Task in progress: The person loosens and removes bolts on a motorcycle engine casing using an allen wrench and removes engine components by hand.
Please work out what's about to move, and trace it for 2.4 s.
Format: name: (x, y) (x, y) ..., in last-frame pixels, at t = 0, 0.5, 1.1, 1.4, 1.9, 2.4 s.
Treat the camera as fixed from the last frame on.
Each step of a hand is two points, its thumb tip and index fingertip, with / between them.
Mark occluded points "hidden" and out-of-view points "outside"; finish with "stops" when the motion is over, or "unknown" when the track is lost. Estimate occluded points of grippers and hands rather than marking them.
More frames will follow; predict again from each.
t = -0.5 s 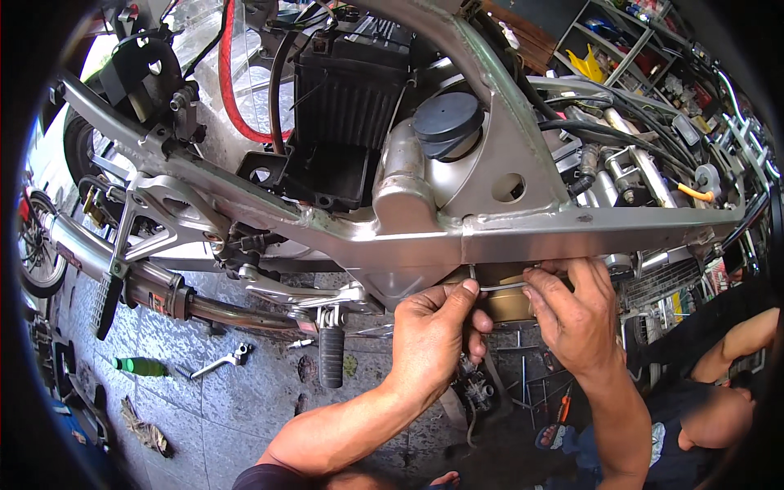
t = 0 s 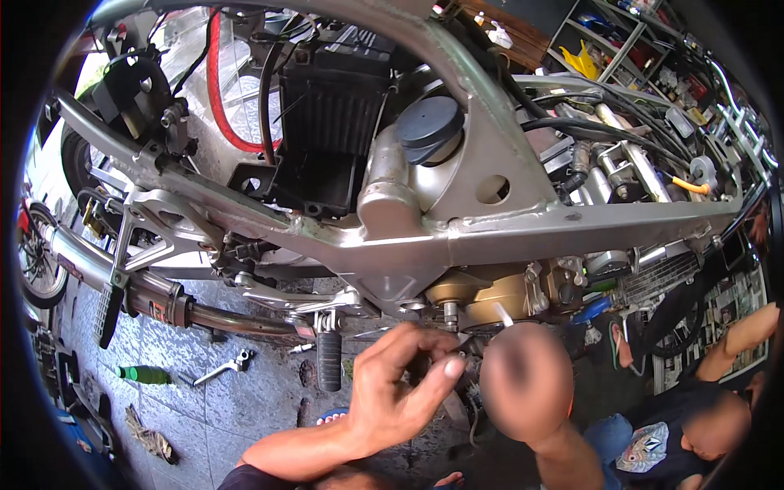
silver L-shaped allen wrench: (505, 317) (425, 321) (403, 301) (401, 297) (396, 290) (390, 291)
left hand: (458, 350)/(451, 345) (385, 342)/(359, 356) (366, 297)/(363, 318) (349, 288)/(355, 310) (318, 274)/(344, 301) (296, 263)/(298, 279)
right hand: (487, 357)/(497, 349) (486, 292)/(465, 305) (472, 281)/(458, 305) (471, 280)/(459, 304) (469, 281)/(455, 307) (456, 301)/(439, 304)

